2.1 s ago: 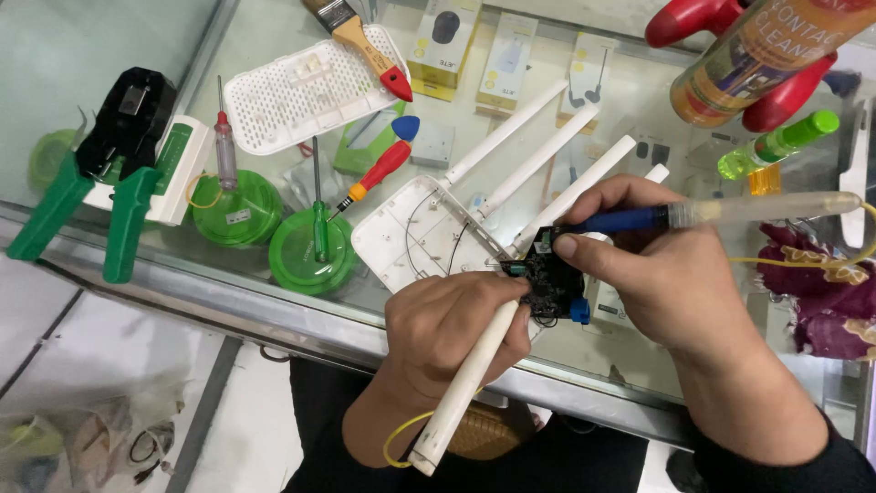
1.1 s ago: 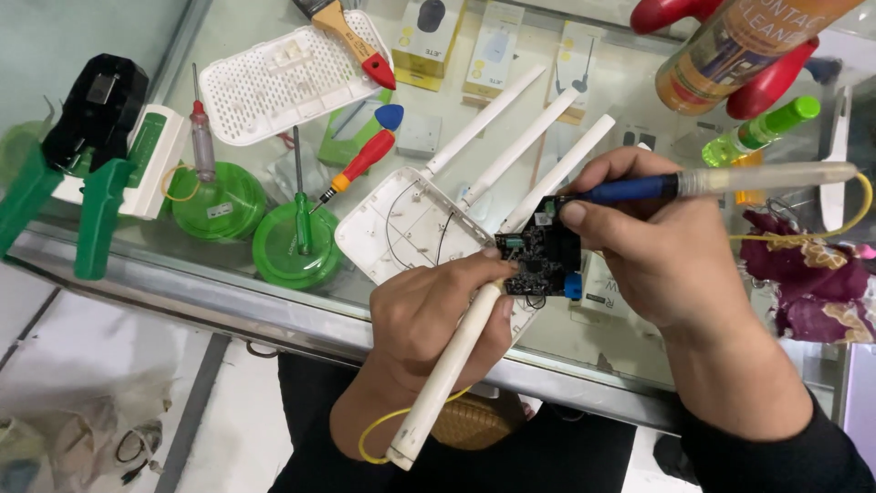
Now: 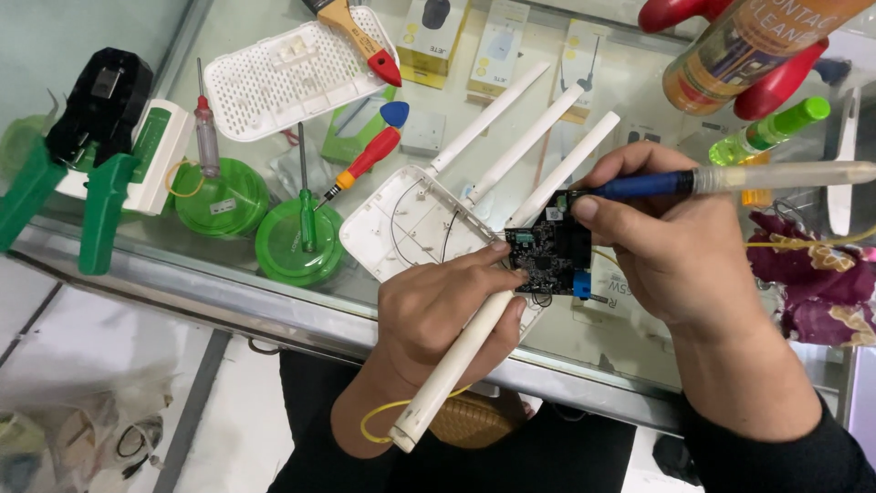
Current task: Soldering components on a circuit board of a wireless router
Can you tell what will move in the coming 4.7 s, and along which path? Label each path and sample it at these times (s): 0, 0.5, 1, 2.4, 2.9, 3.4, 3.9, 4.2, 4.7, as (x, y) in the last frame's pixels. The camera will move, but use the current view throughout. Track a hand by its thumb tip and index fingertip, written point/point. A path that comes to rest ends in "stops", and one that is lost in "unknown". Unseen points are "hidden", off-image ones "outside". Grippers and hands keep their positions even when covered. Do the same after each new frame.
white antenna-shaped probe with yellow wire: (454, 367) (457, 366) (421, 362) (483, 363) (485, 361) (483, 363) stops
left hand: (516, 295)/(517, 280) (517, 294)/(517, 280) (495, 290)/(497, 274) (546, 297)/(549, 279) (545, 295)/(551, 279) (547, 291)/(552, 275) (544, 296)/(550, 279) (545, 301)/(550, 281) (552, 305)/(556, 282)

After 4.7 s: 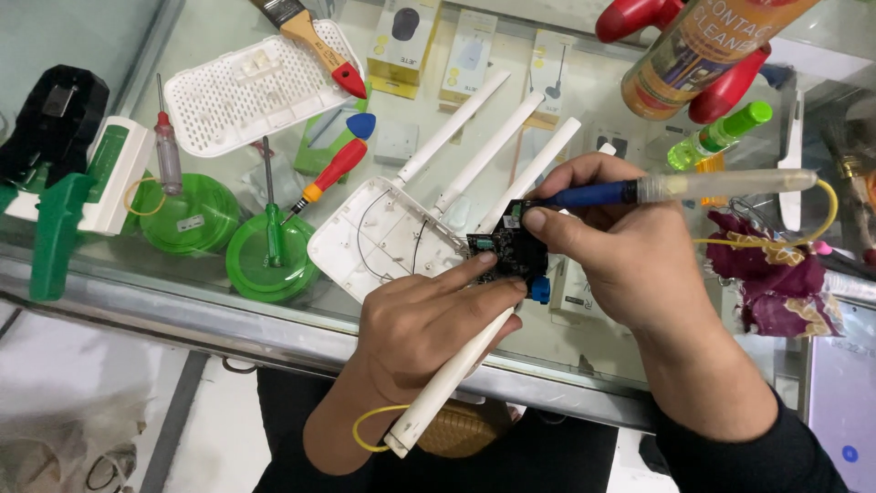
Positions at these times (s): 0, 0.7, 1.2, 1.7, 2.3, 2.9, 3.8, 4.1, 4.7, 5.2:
black circuit board: (515, 249) (512, 250) (509, 255) (510, 253) (512, 252) (532, 278) (532, 272) stops
blue and clear probe pen: (668, 188) (668, 190) (678, 224) (675, 214) (677, 218) (674, 207) (679, 237) stops
white antenna-shaped probe with yellow wire: (450, 379) (447, 375) (447, 388) (448, 383) (448, 384) (447, 429) (493, 415) stops
left hand: (516, 312)/(518, 290) (512, 306)/(514, 287) (503, 311)/(507, 286) (512, 316)/(509, 287) (510, 310)/(513, 287) (526, 359)/(524, 333) (550, 331)/(542, 312) stops
right hand: (533, 213)/(550, 194) (531, 213)/(546, 198) (520, 232)/(540, 213) (522, 226)/(543, 207) (523, 226)/(542, 207) (535, 233)/(551, 217) (522, 241)/(545, 228) stops

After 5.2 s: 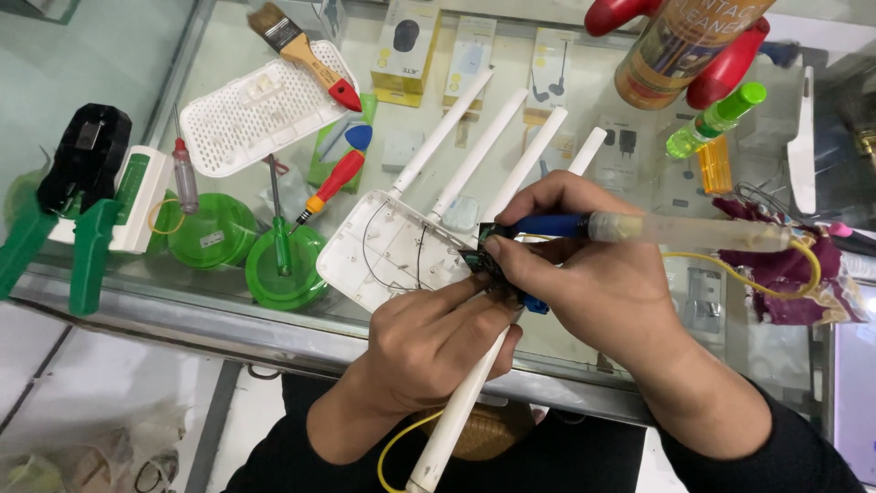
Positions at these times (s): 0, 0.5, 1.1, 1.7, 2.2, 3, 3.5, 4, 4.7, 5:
black circuit board: (497, 267) (494, 265) (492, 266) (492, 265) (508, 248) (513, 238) (509, 242) (495, 263) stops
blue and clear probe pen: (641, 229) (642, 229) (642, 227) (642, 226) (664, 172) (670, 152) (662, 153) (629, 181) stops
white antenna-shaped probe with yellow wire: (460, 407) (457, 406) (452, 404) (451, 403) (419, 392) (406, 375) (414, 390) (432, 389) (434, 382) (434, 381)
left hand: (511, 324)/(509, 305) (508, 320)/(506, 305) (503, 315)/(506, 305) (502, 317)/(503, 305) (486, 316)/(489, 295) (464, 302)/(465, 277) (480, 320)/(482, 296) (492, 314)/(495, 301) (494, 305)/(496, 293) (491, 303)/(494, 295)
right hand: (492, 240)/(512, 226) (492, 239)/(512, 225) (493, 239)/(513, 224) (492, 240)/(514, 225) (523, 206)/(540, 185) (546, 175)/(562, 157) (537, 182)/(553, 163) (502, 223)/(514, 205) stops

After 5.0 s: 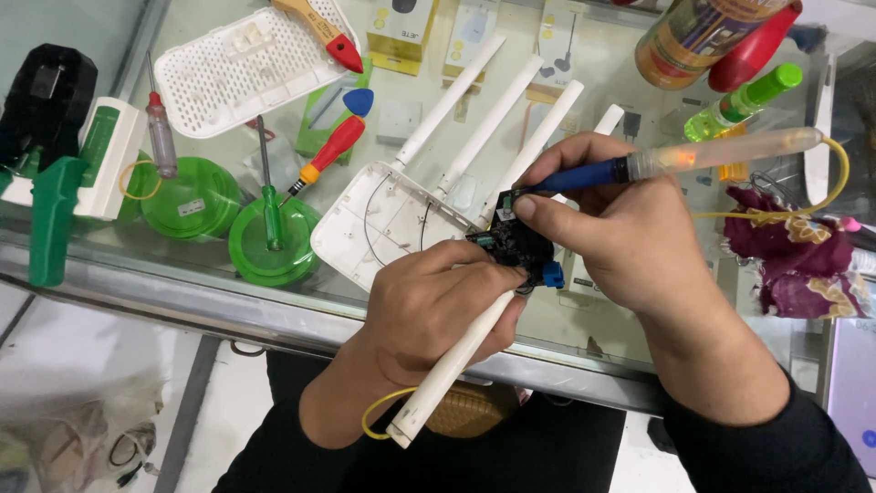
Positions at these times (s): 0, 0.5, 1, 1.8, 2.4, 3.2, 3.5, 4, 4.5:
black circuit board: (519, 244) (518, 246) (522, 228) (526, 222) (537, 219) (521, 227) (517, 235) (512, 248) (513, 249)
blue and clear probe pen: (665, 160) (664, 163) (683, 137) (693, 131) (712, 130) (680, 136) (668, 139) (656, 151) (660, 151)
white antenna-shaped probe with yellow wire: (452, 366) (451, 368) (406, 357) (418, 347) (416, 354) (439, 389) (427, 396) (432, 397) (438, 395)
left hand: (515, 285)/(518, 276) (514, 292)/(520, 276) (468, 276)/(469, 248) (475, 266)/(481, 240) (476, 274)/(480, 246) (491, 321)/(488, 308) (492, 331)/(481, 313) (488, 334)/(490, 317) (492, 330)/(489, 311)
right hand: (523, 204)/(535, 183) (520, 208)/(533, 188) (548, 174)/(564, 151) (563, 156)/(578, 138) (581, 151)/(596, 130) (545, 169)/(562, 153) (533, 180)/(551, 160) (521, 199)/(535, 177) (522, 199)/(536, 181)

